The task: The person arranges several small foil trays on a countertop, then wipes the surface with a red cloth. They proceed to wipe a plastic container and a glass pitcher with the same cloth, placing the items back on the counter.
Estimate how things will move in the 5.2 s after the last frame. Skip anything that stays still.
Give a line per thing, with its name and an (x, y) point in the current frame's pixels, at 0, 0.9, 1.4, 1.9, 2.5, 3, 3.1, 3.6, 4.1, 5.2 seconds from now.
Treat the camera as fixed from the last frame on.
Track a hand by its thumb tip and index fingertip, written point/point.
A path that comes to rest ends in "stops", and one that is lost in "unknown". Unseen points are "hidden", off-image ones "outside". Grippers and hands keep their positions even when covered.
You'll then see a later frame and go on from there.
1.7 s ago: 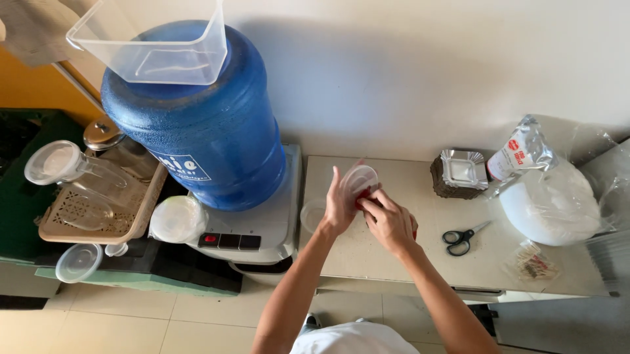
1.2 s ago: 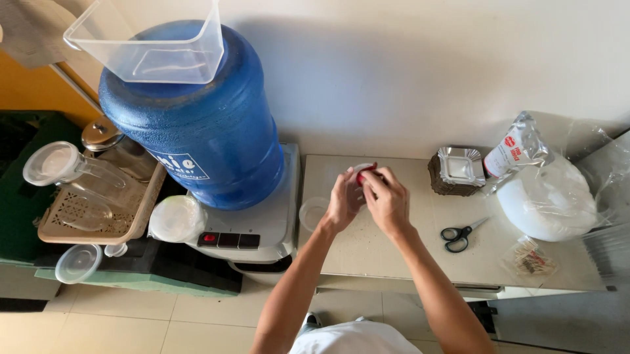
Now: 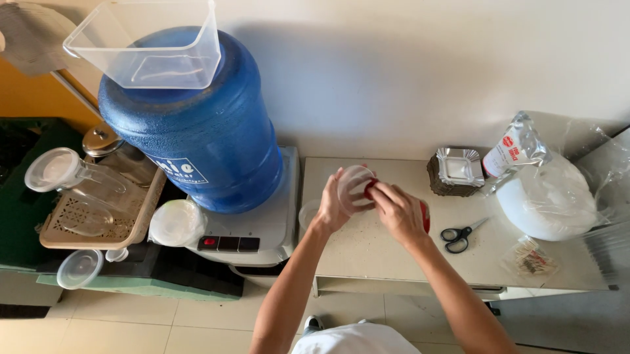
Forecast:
round clear plastic lid: (356, 188) (345, 181) (321, 182) (324, 191) (315, 203) (310, 214) (310, 215) (327, 221) hidden hidden
round clear plastic container: (310, 215) (310, 215) (310, 215) (310, 215) (310, 215) (295, 230) (296, 230) (321, 229) hidden hidden
red patterned cloth: (373, 189) (358, 204) (381, 210) (396, 242) stops
left hand: (338, 170)/(365, 166) (324, 164)/(348, 156) (295, 162)/(324, 155) (309, 177)/(322, 166) (297, 192)/(298, 189) (303, 214)/(295, 203) (305, 216)/(298, 205) (329, 220)/(323, 206) (342, 225)/(336, 206) (326, 229)/(327, 214)
right hand: (376, 198)/(370, 193) (363, 210)/(358, 202) (385, 217)/(383, 207) (332, 224)/(345, 183) (314, 219)/(316, 186) (310, 228)/(307, 199) (311, 229)/(308, 200) (322, 244)/(321, 213) (321, 248)/(323, 217) (331, 239)/(334, 218)

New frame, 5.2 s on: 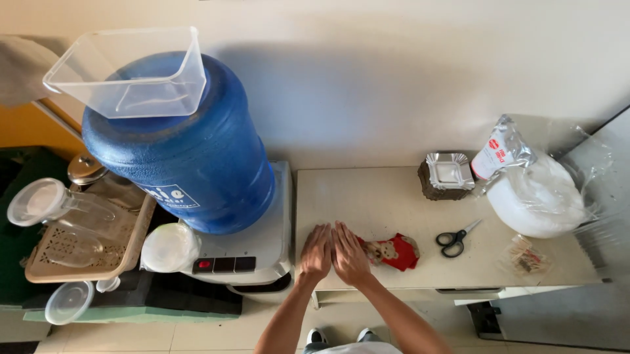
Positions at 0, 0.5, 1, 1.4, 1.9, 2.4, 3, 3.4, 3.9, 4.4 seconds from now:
round clear plastic lid: hidden (331, 240) (330, 241) (325, 222) (347, 201) (456, 193) (479, 164) (457, 153) (435, 166) (451, 163)
round clear plastic container: hidden (330, 244) (327, 247) (322, 228) (345, 207) (466, 195) (491, 165) (463, 154) (438, 167) (454, 165)
left hand: (327, 239)/(327, 224) (319, 235)/(314, 222) (314, 239)/(312, 229) (308, 225)/(307, 211) (329, 202)/(329, 185) (440, 185)/(438, 171) (466, 155)/(462, 145) (443, 137)/(440, 136) (431, 155)/(420, 153) (452, 158)/(440, 146)
right hand: (333, 249)/(334, 227) (333, 241)/(345, 220) (343, 236)/(346, 229) (337, 225)/(343, 213) (361, 212)/(370, 193) (469, 201)/(485, 184) (496, 168)/(506, 154) (474, 146)/(481, 138) (445, 161)/(454, 156) (470, 165)/(471, 159)

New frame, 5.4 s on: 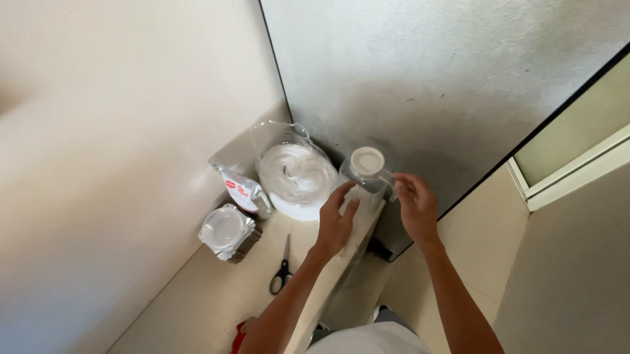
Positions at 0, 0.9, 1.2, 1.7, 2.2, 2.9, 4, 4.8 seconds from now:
glass pitcher with white lid: (364, 177) (360, 184) (366, 184) (377, 177) (350, 193) (225, 317) outside outside
left hand: (356, 200)/(353, 182) (343, 155)/(345, 152) (346, 156)/(353, 153) (354, 148)/(360, 141) (317, 172)/(323, 158) (160, 335)/(167, 305) outside outside
right hand: (399, 184)/(396, 176) (380, 174)/(373, 192) (384, 173)/(379, 193) (400, 166)/(395, 189) (376, 177)/(376, 201) (247, 278)/(262, 299) outside outside

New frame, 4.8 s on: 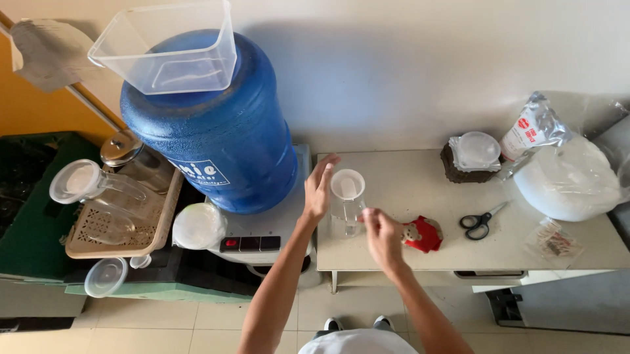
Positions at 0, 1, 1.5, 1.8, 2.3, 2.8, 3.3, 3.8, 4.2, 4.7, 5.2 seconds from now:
red patterned cloth: (417, 234) (394, 185) (375, 205) (375, 207) (368, 225) (370, 224) (370, 219) (381, 213) (369, 228) (372, 234) (383, 215)
glass pitcher with white lid: (348, 204) (353, 196) (351, 195) (354, 195) (353, 196) (353, 196) (353, 195) (356, 196) (352, 196) (359, 197) (360, 198)
left hand: (329, 164)/(336, 157) (362, 192)/(326, 174) (364, 199)/(327, 174) (360, 205)/(330, 174) (364, 206)/(330, 177) (365, 205)/(331, 176) (362, 205)/(332, 175) (366, 208)/(335, 176) (363, 204)/(332, 177) (365, 209)/(337, 175) (355, 208)/(351, 169)
right hand: (365, 214)/(363, 217) (390, 185)/(388, 174) (374, 184)/(370, 169) (369, 182)/(362, 167) (370, 215)/(373, 188) (374, 195)/(369, 172) (374, 210)/(373, 183) (380, 160)/(355, 162) (375, 200)/(367, 176) (387, 187)/(376, 167) (389, 160)/(370, 168)

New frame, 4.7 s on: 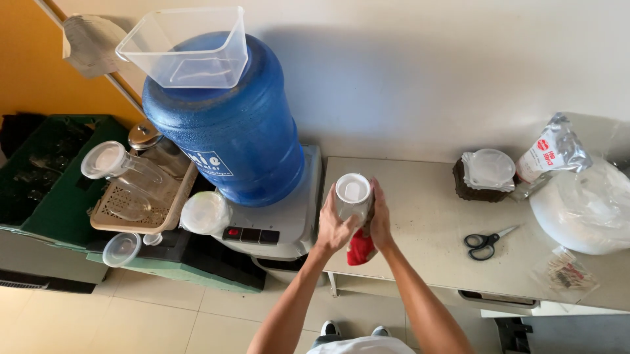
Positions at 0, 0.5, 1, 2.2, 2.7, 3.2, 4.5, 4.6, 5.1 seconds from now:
red patterned cloth: (361, 242) (377, 225) (372, 224) (384, 220) (380, 216) (369, 219) (372, 216) (373, 210) (360, 239)
left hand: (356, 216)/(333, 180) (347, 214)/(349, 176) (350, 217)/(349, 179) (332, 188)/(335, 184) (333, 182)/(337, 180) (357, 190)/(351, 203) (362, 192)/(353, 210) stops
right hand: (381, 197)/(374, 176) (389, 171)/(371, 177) (384, 201)/(381, 183) (388, 203)/(376, 178) (384, 193)/(366, 174) (369, 222)/(384, 197) (369, 215)/(381, 188) (364, 209)/(382, 185) (361, 219)/(377, 196)

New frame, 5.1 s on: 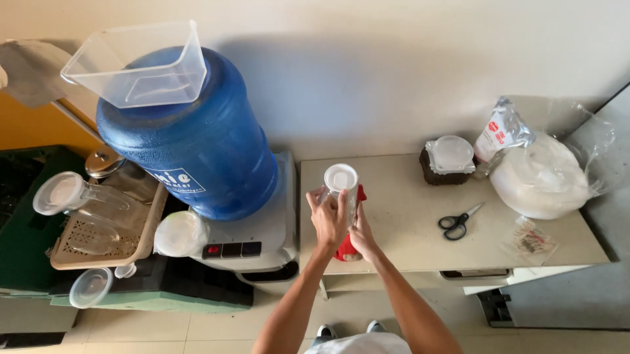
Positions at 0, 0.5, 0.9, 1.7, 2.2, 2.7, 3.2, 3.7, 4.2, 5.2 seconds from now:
red patterned cloth: (349, 239) (366, 210) (363, 212) (367, 220) (366, 241) (370, 234) (369, 236) (367, 255) (368, 243) (347, 244)
glass pitcher with white lid: (342, 196) (344, 199) (343, 202) (344, 209) (346, 210) (345, 206) (341, 218) (342, 221) (337, 216) (337, 199)
left hand: (345, 193)/(338, 212) (343, 192)/(332, 209) (327, 187)/(328, 196) (320, 191)/(322, 187) (321, 190)/(325, 187) (321, 184)/(319, 191) (317, 181)/(320, 186) (310, 183)/(303, 179) (356, 207)/(317, 188) (356, 195)/(332, 177)
right hand: (348, 220)/(360, 195) (370, 200)/(367, 174) (369, 204)/(362, 173) (372, 207)/(363, 178) (362, 218)/(356, 197) (373, 220)/(362, 192) (371, 217)/(356, 192) (361, 229)/(359, 218) (366, 224)/(360, 209) (362, 213)/(350, 210)

